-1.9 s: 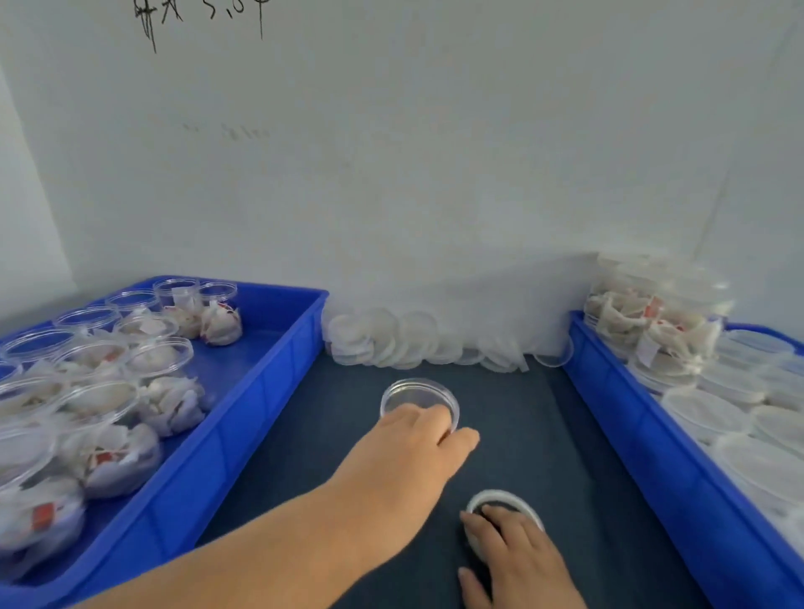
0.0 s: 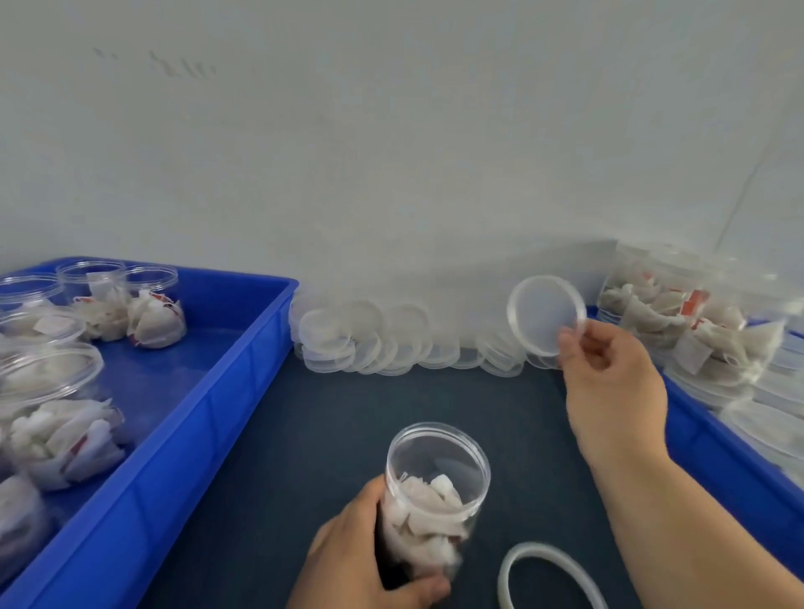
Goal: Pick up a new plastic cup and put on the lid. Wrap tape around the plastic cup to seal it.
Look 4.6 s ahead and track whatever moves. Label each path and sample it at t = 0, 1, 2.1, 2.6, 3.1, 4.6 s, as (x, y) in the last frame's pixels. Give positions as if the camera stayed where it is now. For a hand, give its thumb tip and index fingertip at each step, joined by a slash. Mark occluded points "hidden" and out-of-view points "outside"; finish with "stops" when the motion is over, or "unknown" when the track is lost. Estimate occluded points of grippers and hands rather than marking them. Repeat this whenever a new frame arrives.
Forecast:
clear plastic cup filled with tea bags: (431, 502) (423, 512) (428, 512) (430, 515) (432, 510) (433, 530)
translucent round plastic lid: (546, 315) (428, 461) (435, 468) (437, 473) (437, 474) (439, 487)
left hand: (454, 603)/(407, 468) (450, 585)/(421, 518) (454, 594)/(424, 515) (451, 588)/(424, 500) (450, 588)/(420, 493) outside/(409, 467)
right hand: (566, 326)/(568, 325) (380, 502)/(380, 419) (386, 518)/(391, 436) (397, 547)/(387, 430) (424, 547)/(453, 378) (500, 535)/(517, 429)

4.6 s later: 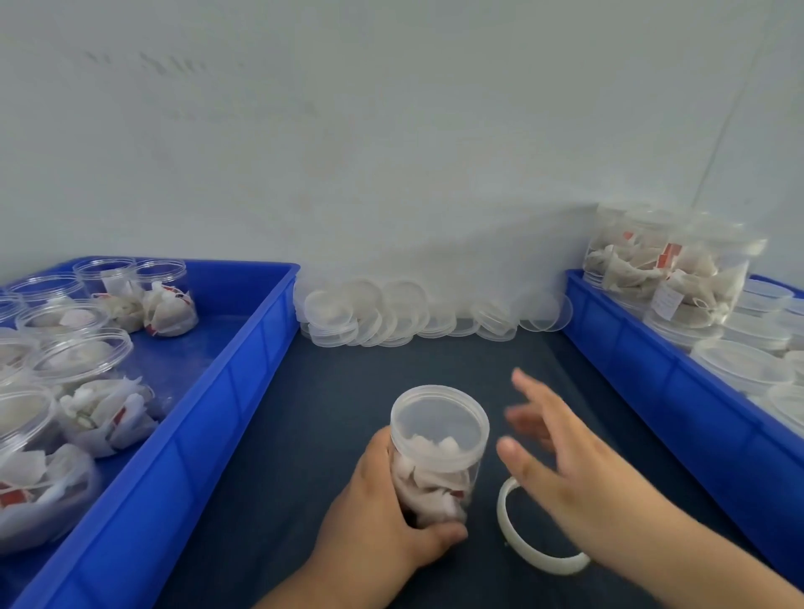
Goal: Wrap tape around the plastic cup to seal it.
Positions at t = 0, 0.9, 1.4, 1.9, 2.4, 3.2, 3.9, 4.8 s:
clear plastic cup filled with tea bags: (436, 458) (448, 468) (448, 468) (448, 468) (451, 490) (467, 556) outside outside
translucent round plastic lid: (440, 424) (447, 420) (447, 420) (447, 420) (426, 403) (461, 437) (469, 468) (510, 493)
thin roll of clear tape: (546, 521) (539, 478) (583, 524) (564, 491) (573, 424) (570, 429) (621, 482) (621, 497)
left hand: (474, 539)/(413, 410) (538, 542)/(530, 486) (550, 602)/(536, 599) (422, 474)/(452, 415) (485, 483)/(365, 342) (581, 582)/(463, 422) (517, 524)/(447, 439) (556, 580)/(469, 439)
right hand: (489, 446)/(504, 369) (506, 588)/(541, 575) (507, 588)/(519, 480) (527, 519)/(536, 531) (548, 462)/(534, 477) (531, 482)/(517, 491) (609, 489)/(558, 425) (631, 535)/(564, 456)

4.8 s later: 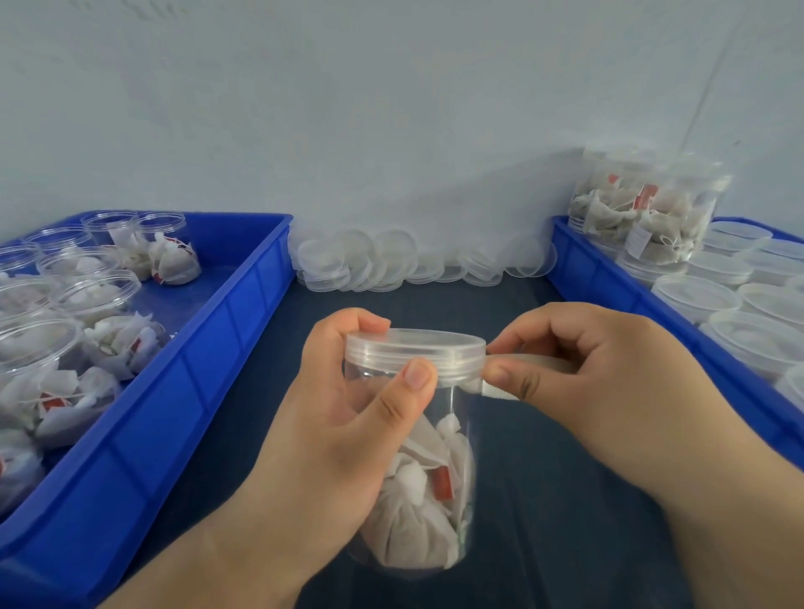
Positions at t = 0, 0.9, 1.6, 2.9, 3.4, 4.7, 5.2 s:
clear plastic cup filled with tea bags: (415, 455) (432, 451) (414, 467) (412, 453) (438, 480) (415, 467) (441, 485)
translucent round plastic lid: (415, 350) (428, 343) (407, 363) (401, 365) (422, 372) (397, 369) (421, 374)
thin roll of clear tape: (528, 375) (539, 345) (539, 368) (540, 378) (539, 356) (552, 364) (536, 366)
left hand: (423, 385)/(398, 324) (434, 383)/(402, 298) (423, 383)/(391, 327) (425, 389)/(372, 308) (435, 411)/(416, 340) (414, 387)/(379, 334) (436, 426)/(423, 352)
right hand: (500, 376)/(479, 342) (504, 331)/(481, 326) (532, 356)/(503, 319) (532, 364)/(508, 295) (511, 355)/(514, 288) (524, 359)/(517, 294) (499, 355)/(471, 287)

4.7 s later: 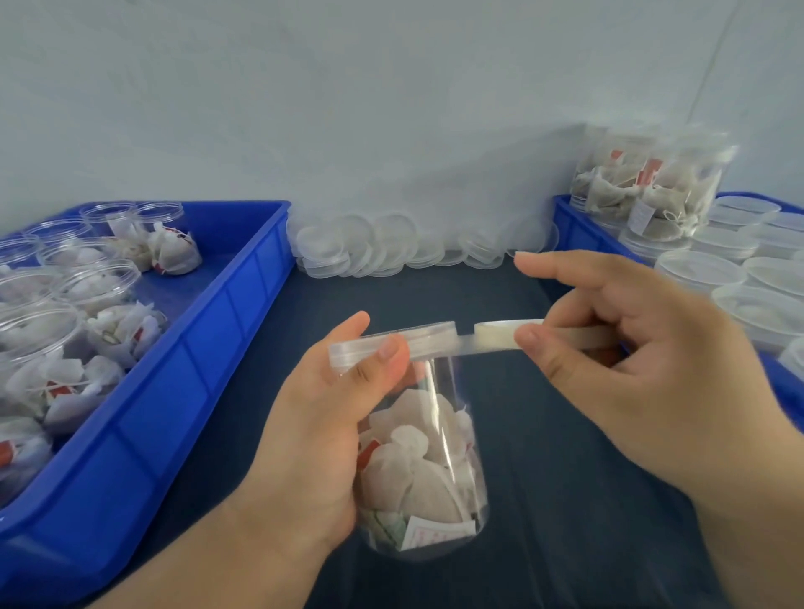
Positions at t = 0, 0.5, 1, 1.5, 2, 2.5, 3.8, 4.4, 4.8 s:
clear plastic cup filled with tea bags: (412, 442) (437, 457) (417, 436) (417, 448) (410, 436) (397, 446) (404, 457) (414, 429) (409, 406)
translucent round plastic lid: (393, 347) (415, 349) (404, 347) (404, 343) (410, 341) (391, 350) (400, 357) (402, 336) (384, 330)
thin roll of clear tape: (546, 335) (531, 339) (512, 352) (522, 340) (523, 356) (514, 361) (521, 367) (520, 347) (525, 345)
left hand: (408, 362)/(376, 314) (427, 395)/(419, 330) (451, 397)/(388, 304) (415, 386)/(387, 313) (430, 395)/(418, 314) (408, 379)/(374, 321) (412, 376)/(375, 313) (412, 376)/(392, 305) (392, 350)/(359, 282)
right hand: (518, 331)/(511, 265) (493, 329)/(465, 262) (468, 347)/(448, 295) (506, 350)/(474, 264) (476, 348)/(459, 281) (514, 353)/(469, 278) (493, 365)/(465, 338) (477, 339)/(456, 307) (473, 342)/(449, 308)

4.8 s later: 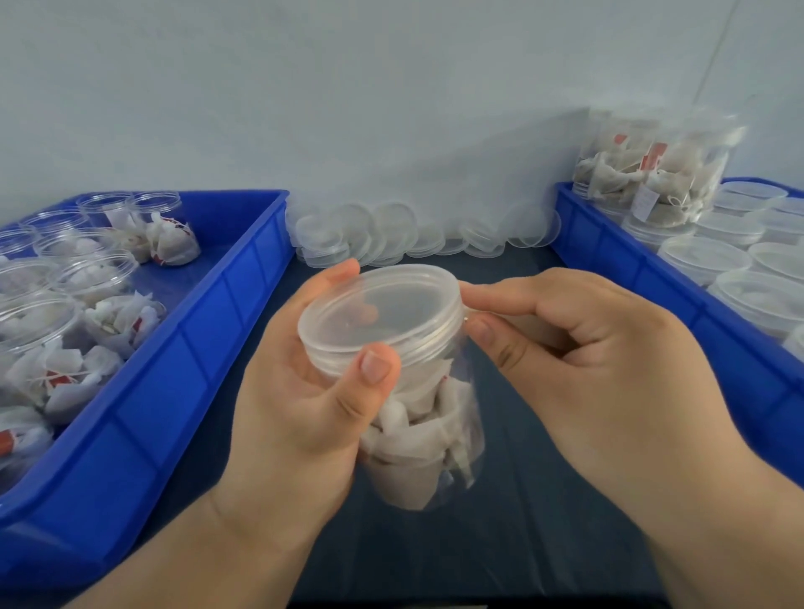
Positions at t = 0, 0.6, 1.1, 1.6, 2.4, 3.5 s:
clear plastic cup filled with tea bags: (407, 392) (415, 410) (398, 431) (400, 437) (385, 441) (402, 447)
translucent round plastic lid: (381, 315) (399, 320) (394, 344) (392, 341) (384, 356) (393, 351)
thin roll of clear tape: (525, 329) (536, 323) (517, 360) (505, 344) (497, 380) (514, 355)
left hand: (388, 333)/(356, 268) (402, 358)/(378, 282) (444, 387)/(383, 284) (434, 384)/(378, 283) (435, 388)/(351, 265) (460, 399)/(406, 313)
right hand: (472, 326)/(447, 292) (489, 326)/(461, 310) (488, 363)/(454, 344) (472, 349)/(431, 305) (469, 373)/(447, 361) (488, 353)/(467, 354)

